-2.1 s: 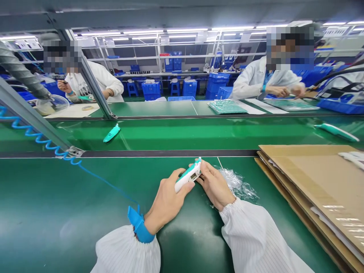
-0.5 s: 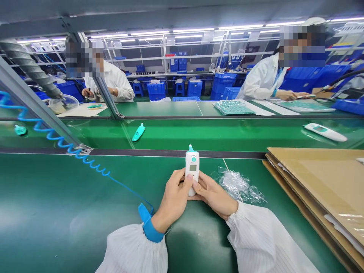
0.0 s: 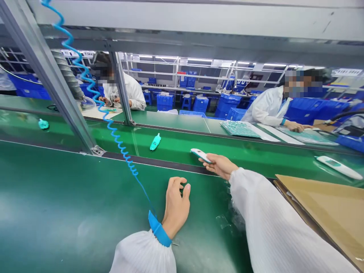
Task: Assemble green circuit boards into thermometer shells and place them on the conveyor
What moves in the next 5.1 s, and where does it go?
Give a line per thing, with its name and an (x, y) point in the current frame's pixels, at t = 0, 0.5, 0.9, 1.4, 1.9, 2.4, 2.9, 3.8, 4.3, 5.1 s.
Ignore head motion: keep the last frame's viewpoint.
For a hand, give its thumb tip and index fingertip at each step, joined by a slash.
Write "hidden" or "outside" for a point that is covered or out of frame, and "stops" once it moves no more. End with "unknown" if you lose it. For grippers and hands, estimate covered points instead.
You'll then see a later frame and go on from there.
white and teal thermometer: (202, 156) (209, 149) stops
green thermometer body with circuit board: (155, 142) (155, 142) (155, 142) (182, 146) (211, 177) (227, 191) (205, 177) (213, 179) (201, 181) (198, 178)
left hand: (186, 185)/(188, 182) (185, 187)/(188, 183) (172, 161)/(172, 159) (178, 144)/(175, 144) (200, 183)/(196, 182) (207, 196)/(209, 189) (193, 183)/(190, 183) (206, 186)/(202, 192) (205, 187)/(200, 186) (199, 182)/(196, 181)
right hand: (203, 156)/(202, 156) (217, 186)/(217, 177) (213, 191)/(212, 183) (215, 188)/(212, 183) (217, 189)/(215, 184) (217, 190)/(216, 191) (245, 201)/(243, 197) unknown

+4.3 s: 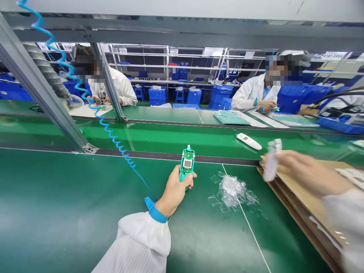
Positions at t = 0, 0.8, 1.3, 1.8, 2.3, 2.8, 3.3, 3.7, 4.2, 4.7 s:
green thermometer body with circuit board: (187, 165) (183, 163) (199, 175) (200, 175) (205, 179) (202, 178) (199, 176) (199, 176) (201, 140) (240, 140)
white thermometer shell: hidden (198, 193) (207, 176) (208, 176) (206, 183) (203, 179) (201, 176) (200, 176) (201, 140) (240, 140)
left hand: (195, 172)/(191, 173) (189, 168)/(187, 169) (201, 180)/(198, 169) (202, 181)/(201, 170) (203, 188)/(203, 178) (204, 183)/(201, 179) (200, 175)/(202, 184) (194, 176)/(194, 171) (185, 173)/(185, 168) (178, 172)/(178, 168)

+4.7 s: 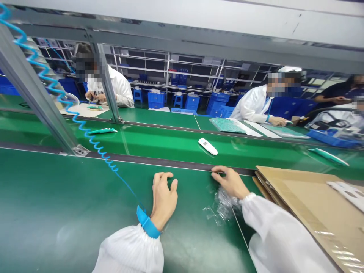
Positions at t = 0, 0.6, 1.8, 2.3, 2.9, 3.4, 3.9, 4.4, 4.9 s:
green thermometer body with circuit board: (103, 131) (103, 131) (103, 131) (103, 131) (103, 131) (158, 133) (200, 151) (208, 186) (208, 190)
left hand: (174, 180)/(174, 175) (165, 178)/(165, 176) (167, 180)/(169, 177) (172, 181)/(172, 175) (116, 148)/(111, 144) (144, 140)/(140, 138) (166, 150)/(168, 155) (200, 194)/(199, 191) (194, 191)/(195, 189)
right hand: (213, 172)/(212, 170) (209, 187)/(206, 187) stops

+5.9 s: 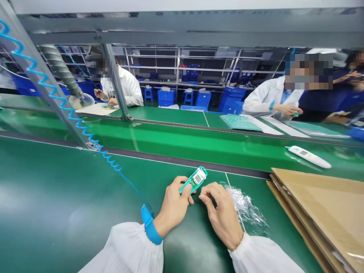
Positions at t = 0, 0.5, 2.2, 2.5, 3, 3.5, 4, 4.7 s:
green thermometer body with circuit board: (194, 181) (201, 195) (193, 174) (191, 173) (197, 179) (197, 180) (192, 174) (202, 187)
white thermometer shell: hidden hidden hidden (244, 171) (203, 182) (199, 185) (194, 177) (202, 191)
left hand: (191, 184)/(192, 182) (197, 194)/(200, 189) (196, 179)/(193, 178) (195, 178)/(191, 180) (195, 186)/(195, 174) (198, 185)/(195, 179) (194, 180)/(194, 176) (201, 194)/(205, 190)
right hand: (203, 192)/(203, 200) (209, 188)/(207, 193) unknown

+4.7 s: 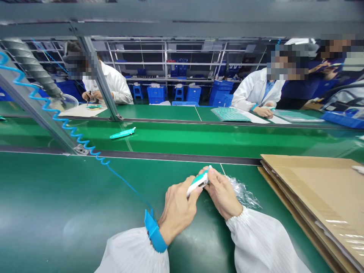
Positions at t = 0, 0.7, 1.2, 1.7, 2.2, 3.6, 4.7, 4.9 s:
green thermometer body with circuit board: (198, 180) (197, 169) (202, 140) (255, 138) stops
white thermometer shell: (199, 184) (199, 171) (202, 140) (255, 138) stops
green thermometer body with circuit board: (122, 134) (122, 134) (122, 134) (122, 134) (122, 134) (204, 176) (185, 164) (189, 163)
left hand: (198, 187)/(202, 183) (193, 179)/(195, 172) (180, 172)/(181, 168) (175, 175)/(176, 170) (144, 137)/(140, 133) (198, 185)/(199, 178) (191, 171)/(187, 170) (189, 171)/(186, 170)
right hand: (210, 167)/(202, 170) (198, 178)/(189, 169) (199, 140)/(201, 139) (212, 182)/(215, 188) (210, 177)/(208, 180) (211, 176)/(211, 178) (228, 185)/(216, 186) (226, 193)/(215, 184)

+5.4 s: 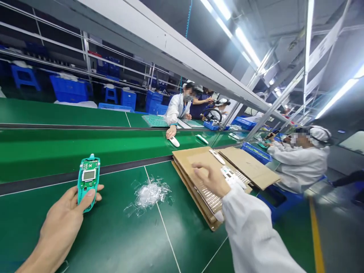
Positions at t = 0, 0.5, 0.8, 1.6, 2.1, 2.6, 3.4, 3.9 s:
green thermometer body with circuit board: (89, 180) (96, 180) (100, 180) (98, 185) (115, 190) (116, 190) (120, 189) (123, 190)
white thermometer shell: hidden (218, 171) (160, 177) (103, 219) (117, 199) (120, 190) (116, 194) (118, 194)
left hand: (99, 186)/(98, 185) (103, 188)/(103, 185) (103, 188)/(101, 185) (105, 189)/(102, 186) (114, 196)/(113, 182) (116, 197)/(114, 184) (117, 199)/(118, 182) (118, 201)/(120, 185)
right hand: (197, 171)/(193, 168) (214, 173)/(219, 177) (157, 168)/(161, 172) (104, 201)/(97, 193) (126, 175)/(117, 175) (122, 181)/(124, 169) (126, 176)/(119, 176) (130, 174)/(123, 177)

